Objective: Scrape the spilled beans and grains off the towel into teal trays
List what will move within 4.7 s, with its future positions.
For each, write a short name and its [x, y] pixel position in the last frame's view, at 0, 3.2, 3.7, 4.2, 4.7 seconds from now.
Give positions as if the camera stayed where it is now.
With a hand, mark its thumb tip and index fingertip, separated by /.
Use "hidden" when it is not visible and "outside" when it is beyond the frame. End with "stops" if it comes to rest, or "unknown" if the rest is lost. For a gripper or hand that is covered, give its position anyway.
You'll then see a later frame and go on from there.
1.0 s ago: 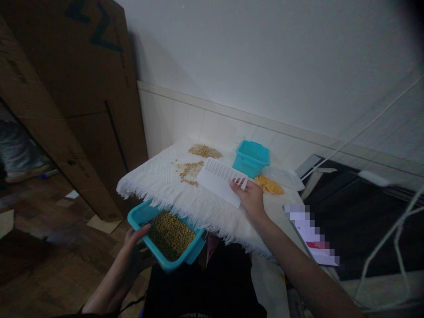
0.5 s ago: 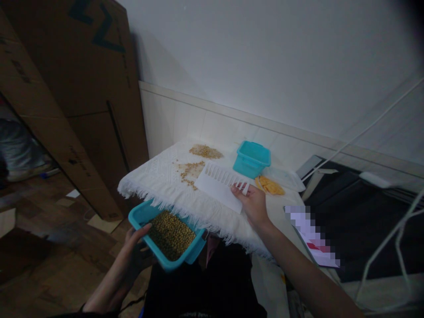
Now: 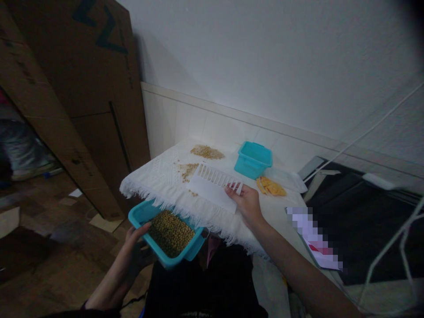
white slotted plastic scraper: [215, 187] [207, 187] [213, 181] [210, 182] [209, 178]
right hand: [221, 186]/[224, 187] [214, 185]/[218, 185] [220, 179]/[223, 181] [217, 180]/[220, 181] [214, 177]/[218, 178]

